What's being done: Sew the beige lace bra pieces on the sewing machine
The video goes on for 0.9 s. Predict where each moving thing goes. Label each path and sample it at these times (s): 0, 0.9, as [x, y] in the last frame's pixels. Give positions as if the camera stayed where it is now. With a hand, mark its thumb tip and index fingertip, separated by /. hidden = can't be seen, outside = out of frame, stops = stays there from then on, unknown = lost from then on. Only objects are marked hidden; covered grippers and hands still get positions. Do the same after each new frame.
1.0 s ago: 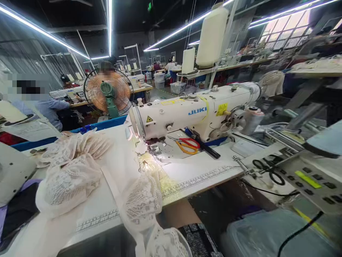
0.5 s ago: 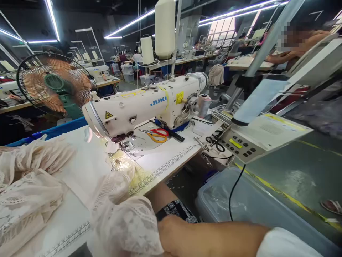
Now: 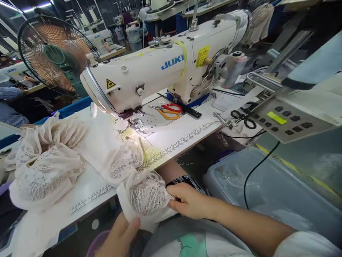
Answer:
beige lace bra piece: [134, 182] [139, 176]
right hand: [169, 205]/[178, 202] [144, 167]/[156, 168]

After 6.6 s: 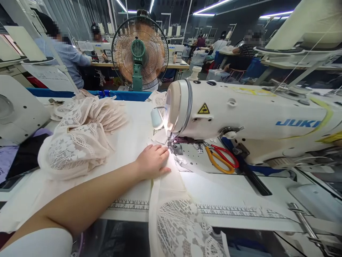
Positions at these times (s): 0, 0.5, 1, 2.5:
beige lace bra piece: [176, 218] [175, 214] [170, 208] [157, 196]
left hand: [170, 170]/[169, 153] [172, 176]/[169, 169] [177, 180]/[172, 174] [170, 177]/[171, 160]

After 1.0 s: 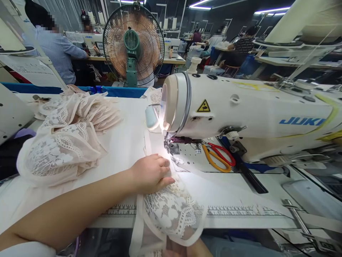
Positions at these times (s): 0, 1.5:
beige lace bra piece: [167, 211] [152, 198]
left hand: [173, 182]/[168, 175] [167, 178]/[167, 160]

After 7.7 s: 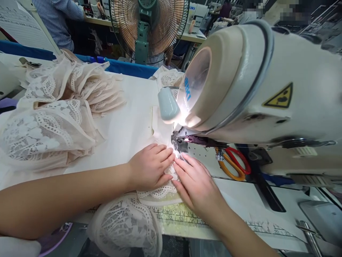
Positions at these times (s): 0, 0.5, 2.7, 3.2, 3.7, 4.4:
beige lace bra piece: [147, 194] [145, 190] [152, 140] [140, 151] [140, 142] [130, 148]
right hand: [176, 179]/[173, 165] [177, 179]/[173, 167] [173, 168]/[166, 166] [182, 187]/[171, 179] [183, 186]/[173, 179] [186, 185]/[174, 179]

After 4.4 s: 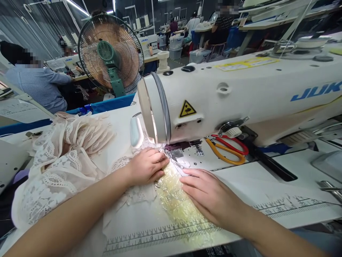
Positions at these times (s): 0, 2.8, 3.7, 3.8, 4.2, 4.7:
beige lace bra piece: [131, 175] [148, 190] [158, 190] [159, 193] [164, 196] [168, 197]
left hand: [165, 173]/[170, 161] [153, 171]/[150, 164] [170, 183]/[166, 165] [171, 185]/[166, 165] [170, 197]/[167, 169] [173, 195]/[170, 167]
right hand: [194, 192]/[181, 191] [159, 189]/[160, 190] [179, 184]/[172, 179] [179, 185]/[173, 180] [179, 166]/[178, 167] [228, 239]/[241, 253]

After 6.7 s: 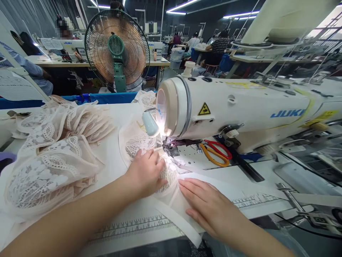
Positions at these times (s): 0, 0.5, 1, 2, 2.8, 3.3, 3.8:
beige lace bra piece: [158, 180] [157, 172] [154, 166] [159, 161] [161, 162] [158, 157] [155, 157]
left hand: [166, 179]/[163, 160] [154, 187]/[153, 154] [147, 173]/[149, 145] [161, 176]/[161, 163] [161, 174]/[157, 154] [166, 175]/[164, 169] [177, 204]/[171, 197]
right hand: [188, 206]/[178, 186] [175, 196]/[172, 180] [168, 188]/[172, 178] [162, 179]/[165, 168] [189, 187]/[180, 182] unknown

